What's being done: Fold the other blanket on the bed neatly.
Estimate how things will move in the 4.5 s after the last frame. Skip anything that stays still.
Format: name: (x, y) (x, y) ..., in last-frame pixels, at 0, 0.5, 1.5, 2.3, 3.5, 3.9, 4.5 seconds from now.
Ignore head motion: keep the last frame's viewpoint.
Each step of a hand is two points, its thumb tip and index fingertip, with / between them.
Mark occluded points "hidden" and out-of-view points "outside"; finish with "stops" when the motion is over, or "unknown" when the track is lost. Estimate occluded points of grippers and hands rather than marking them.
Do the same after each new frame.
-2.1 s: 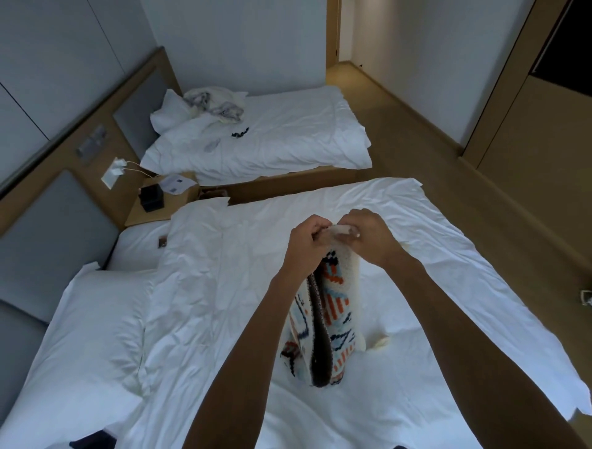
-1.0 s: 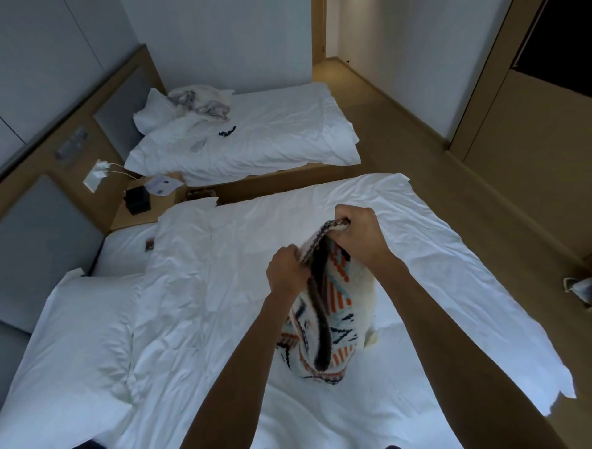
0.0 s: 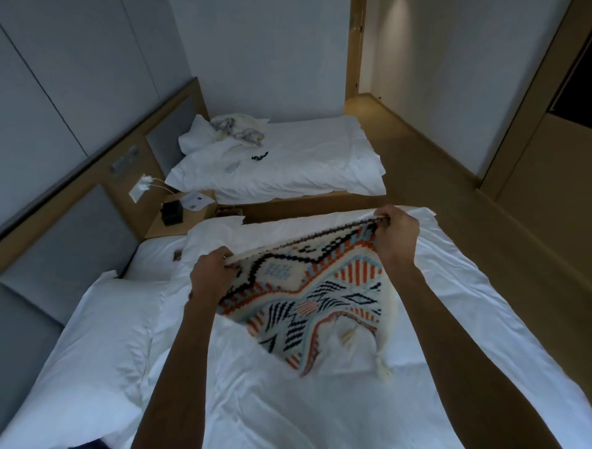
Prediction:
patterned knit blanket with tassels: (310, 292) (314, 318) (292, 187) (307, 346) (314, 352) (317, 359) (317, 367)
left hand: (230, 265)/(233, 261) (234, 296)/(238, 294) (200, 177)/(202, 159) (235, 385)/(243, 370) (262, 340)/(255, 326) (281, 380)/(278, 372) (267, 400)/(265, 403)
right hand: (390, 225)/(377, 214) (395, 282)/(383, 278) (376, 154)/(368, 143) (382, 368)/(384, 370) (363, 344)/(367, 331) (359, 378)/(362, 370) (360, 398)/(369, 397)

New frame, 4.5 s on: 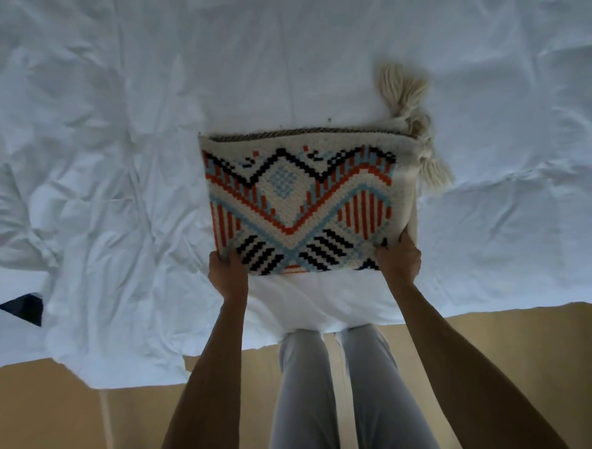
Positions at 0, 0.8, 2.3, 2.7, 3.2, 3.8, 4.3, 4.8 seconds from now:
patterned knit blanket with tassels: (310, 204) (311, 215) (313, 207) (335, 186) hidden hidden hidden hidden
left hand: (230, 255)/(228, 257) (226, 232)/(226, 234) (253, 178)/(255, 181) (273, 56)/(303, 58) unknown
right hand: (377, 248)/(391, 244) (406, 215)/(406, 214) (377, 162)/(398, 134) (276, 106)/(296, 66) unknown

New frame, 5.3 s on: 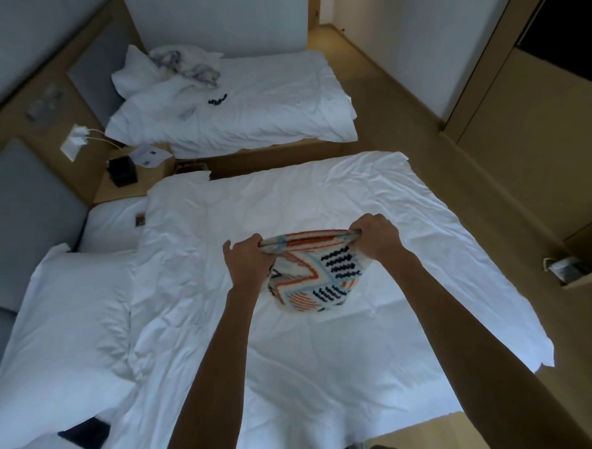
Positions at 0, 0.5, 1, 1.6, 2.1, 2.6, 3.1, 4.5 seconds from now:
patterned knit blanket with tassels: (312, 270) (317, 266) (315, 279) (299, 183) (301, 233) (321, 311) (314, 303) (316, 300)
left hand: (268, 247)/(262, 255) (275, 231)/(260, 245) (250, 260)/(251, 262) (238, 164)/(243, 157) (255, 263)/(260, 253) (278, 355)/(281, 362) (281, 327)/(271, 319) (282, 294)/(281, 297)
right hand: (353, 240)/(349, 235) (382, 219)/(376, 214) (371, 244)/(362, 247) (357, 157)/(351, 151) (353, 242)/(344, 235) (372, 333)/(372, 330) (350, 308)/(350, 301) (344, 290)/(348, 292)

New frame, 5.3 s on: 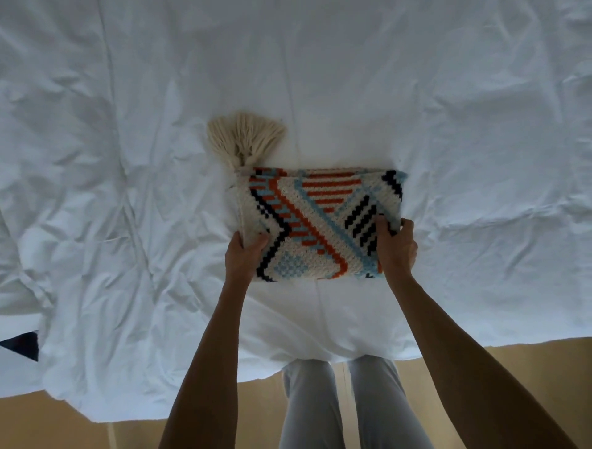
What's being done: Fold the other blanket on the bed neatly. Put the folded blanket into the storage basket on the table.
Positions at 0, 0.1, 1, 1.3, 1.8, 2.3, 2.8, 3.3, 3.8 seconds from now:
patterned knit blanket with tassels: (321, 224) (320, 231) (318, 238) (319, 233) (318, 239) (318, 241) (329, 253) (497, 359) hidden
left hand: (267, 234)/(255, 233) (267, 245)/(260, 250) (280, 249)/(261, 231) (300, 220)/(285, 198) (295, 241)/(278, 222) (266, 241)/(262, 255) (273, 249)/(258, 258) (297, 374)/(263, 402) unknown
right hand: (381, 218)/(395, 225) (380, 221)/(392, 231) (344, 236)/(347, 215) (346, 215)/(356, 190) (323, 241)/(332, 216) (373, 227)/(383, 234) (384, 242)/(405, 233) outside unknown

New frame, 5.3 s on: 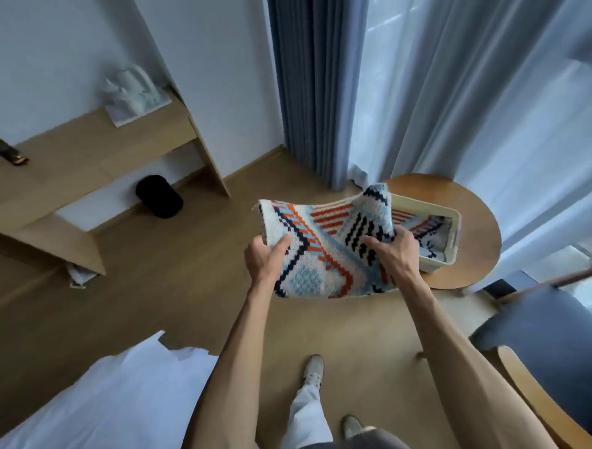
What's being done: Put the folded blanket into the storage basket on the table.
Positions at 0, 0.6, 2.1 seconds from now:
patterned knit blanket with tassels: (328, 247) (442, 203) (416, 212)
left hand: (290, 235)/(283, 243) (416, 182)/(406, 182) (391, 203)/(389, 184)
right hand: (363, 238)/(373, 235) (483, 203)/(492, 212) (452, 214)/(459, 204)

